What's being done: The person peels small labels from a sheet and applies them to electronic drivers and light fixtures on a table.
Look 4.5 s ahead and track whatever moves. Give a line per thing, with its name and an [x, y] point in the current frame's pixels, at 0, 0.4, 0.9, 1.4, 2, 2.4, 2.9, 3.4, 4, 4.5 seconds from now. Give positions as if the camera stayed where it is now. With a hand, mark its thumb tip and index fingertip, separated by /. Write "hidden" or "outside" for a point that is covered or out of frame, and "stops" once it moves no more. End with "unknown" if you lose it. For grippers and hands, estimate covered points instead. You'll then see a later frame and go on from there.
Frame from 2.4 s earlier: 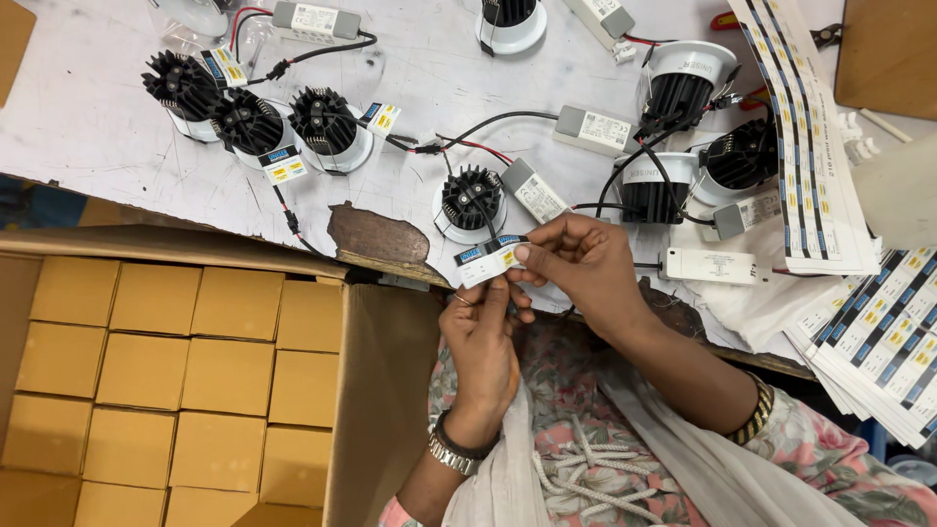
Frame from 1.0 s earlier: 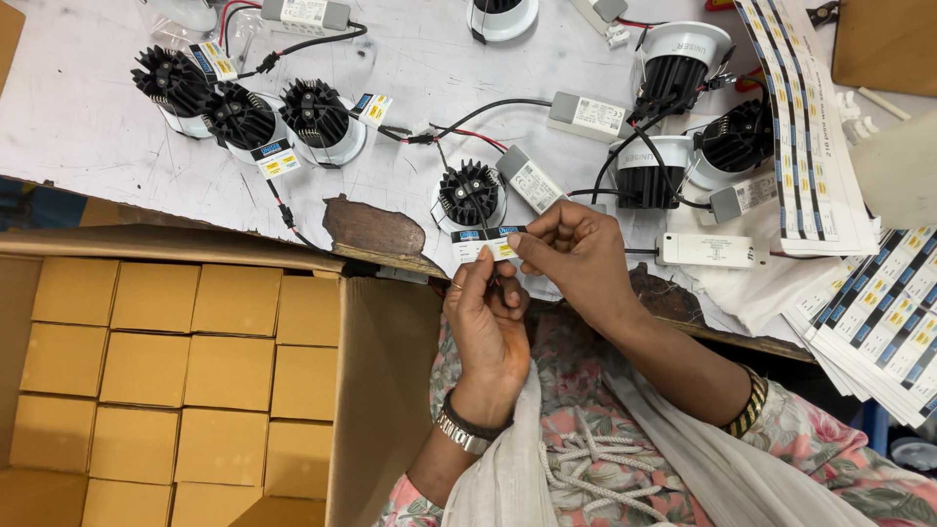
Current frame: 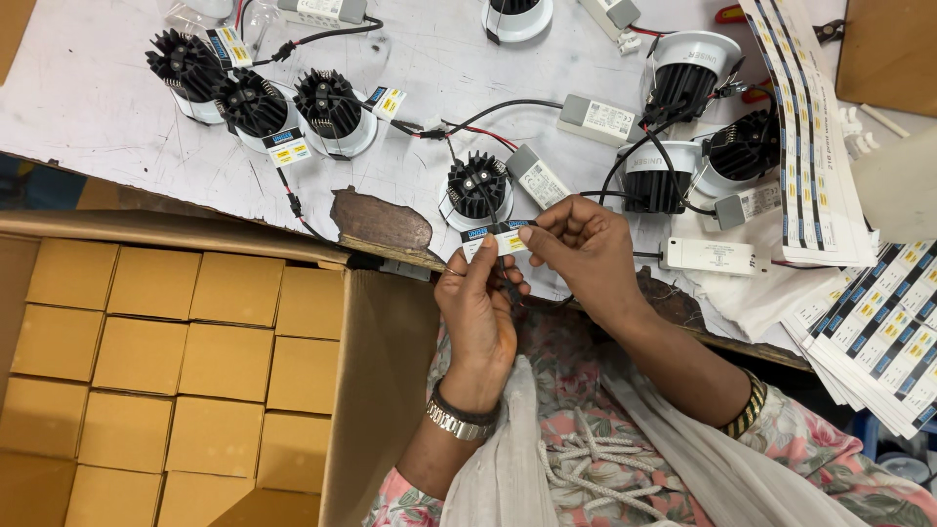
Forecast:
small blue, white and yellow label: [495, 240] [496, 235] [494, 235] [491, 235] [489, 236] [491, 235] [504, 229] [507, 225] [510, 220] [515, 211]
left hand: [486, 238]/[493, 248] [485, 235]/[489, 244] [482, 235]/[488, 246] [481, 237]/[482, 248] [480, 236]/[484, 246] [478, 236]/[485, 249] [493, 242]/[482, 231] [491, 237]/[502, 228] [510, 226]/[515, 232] [507, 213]/[515, 221]
right hand: [525, 232]/[536, 231] [527, 231]/[536, 230] [525, 229]/[534, 227] [522, 229]/[531, 226] [522, 229]/[531, 229] [519, 229]/[529, 230] [515, 227]/[524, 224] [515, 225]/[523, 221] [518, 222]/[524, 218] [521, 216]/[527, 212]

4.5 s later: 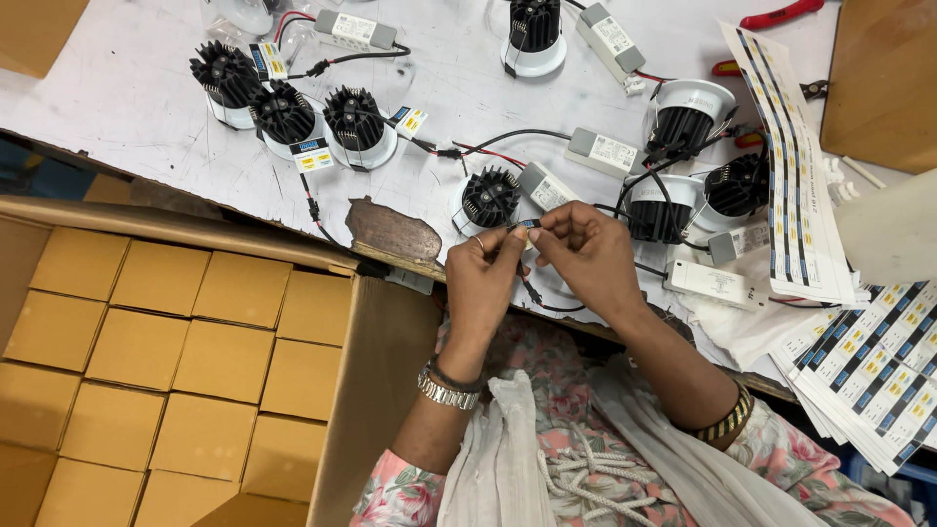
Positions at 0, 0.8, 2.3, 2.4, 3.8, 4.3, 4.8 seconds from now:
small blue, white and yellow label: [529, 228] [527, 233] [526, 230] [530, 230] [431, 82] [416, 53] [405, 33]
white downlight with black heat sink: [488, 202] [485, 198] [488, 198] [491, 196] [459, 82] [407, 53] [424, 61]
grey LED driver with wires: [546, 189] [546, 189] [546, 189] [546, 189] [539, 189] [421, 162] [462, 122]
left hand: [522, 229]/[527, 237] [515, 226]/[521, 221] [513, 234]/[524, 236] [511, 233]/[524, 231] [411, 58]/[419, 98] [379, 6]/[363, 39] [408, 31]/[392, 30]
right hand: [534, 234]/[539, 230] [535, 236]/[554, 209] [541, 223]/[528, 216] [546, 220]/[529, 211] [691, 340]/[677, 326] [690, 347]/[680, 333] [681, 337]/[669, 322]

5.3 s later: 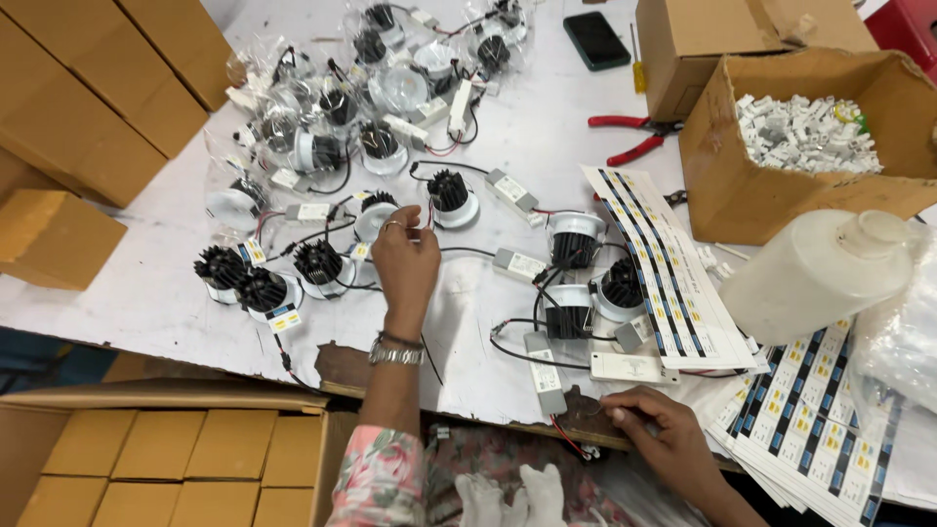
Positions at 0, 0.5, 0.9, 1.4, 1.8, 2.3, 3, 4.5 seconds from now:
white downlight with black heat sink: [452, 199] [453, 194] [438, 211] [451, 227] [428, 337] [399, 286] stops
grey LED driver with wires: [511, 190] [511, 190] [511, 190] [568, 201] [554, 231] [534, 235] [534, 235] [590, 398]
left hand: [425, 229]/[416, 210] [479, 199]/[449, 173] [451, 213]/[435, 186] [453, 235]/[459, 203] [413, 341]/[450, 319] [463, 311]/[445, 289] [407, 284]/[429, 274] [430, 326]/[420, 316]
right hand: [616, 416]/[603, 404] [617, 411]/[607, 398] [619, 416]/[611, 403] [621, 426]/[613, 412] [614, 430]/[607, 419] [610, 437]/[600, 423] [553, 221]/[543, 202] [602, 412]/[599, 376]

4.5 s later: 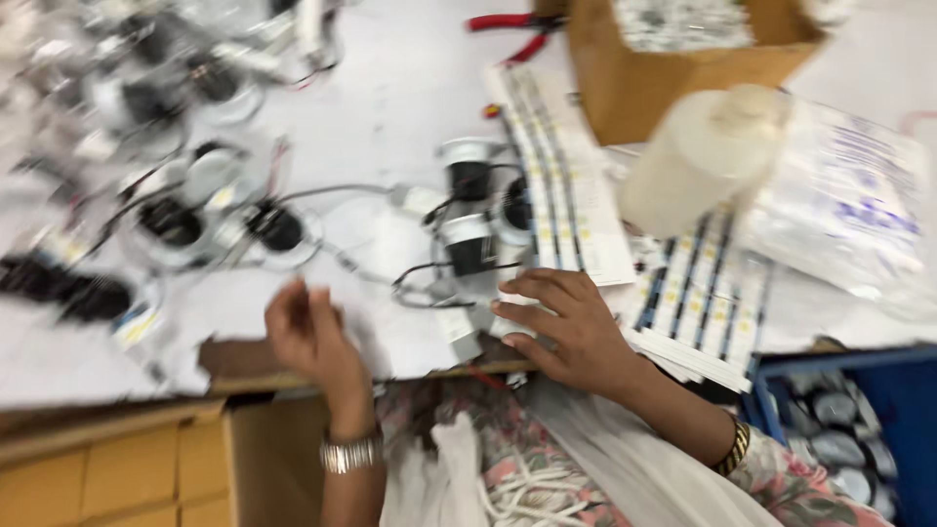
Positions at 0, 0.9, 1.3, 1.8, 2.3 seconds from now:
grey LED driver with wires: [505, 321] [525, 353] hidden hidden hidden
sheet of printed labels: [562, 179] [595, 309] [611, 306] [592, 360] [588, 351]
left hand: [323, 288]/[309, 279] [558, 243]/[515, 173] [546, 251]/[549, 207] [594, 350]/[568, 251] [534, 287]/[544, 249]
right hand: [517, 332]/[507, 299] [653, 445]/[624, 413] [574, 298]/[569, 259] [576, 322]/[575, 305] [557, 319]/[551, 308]

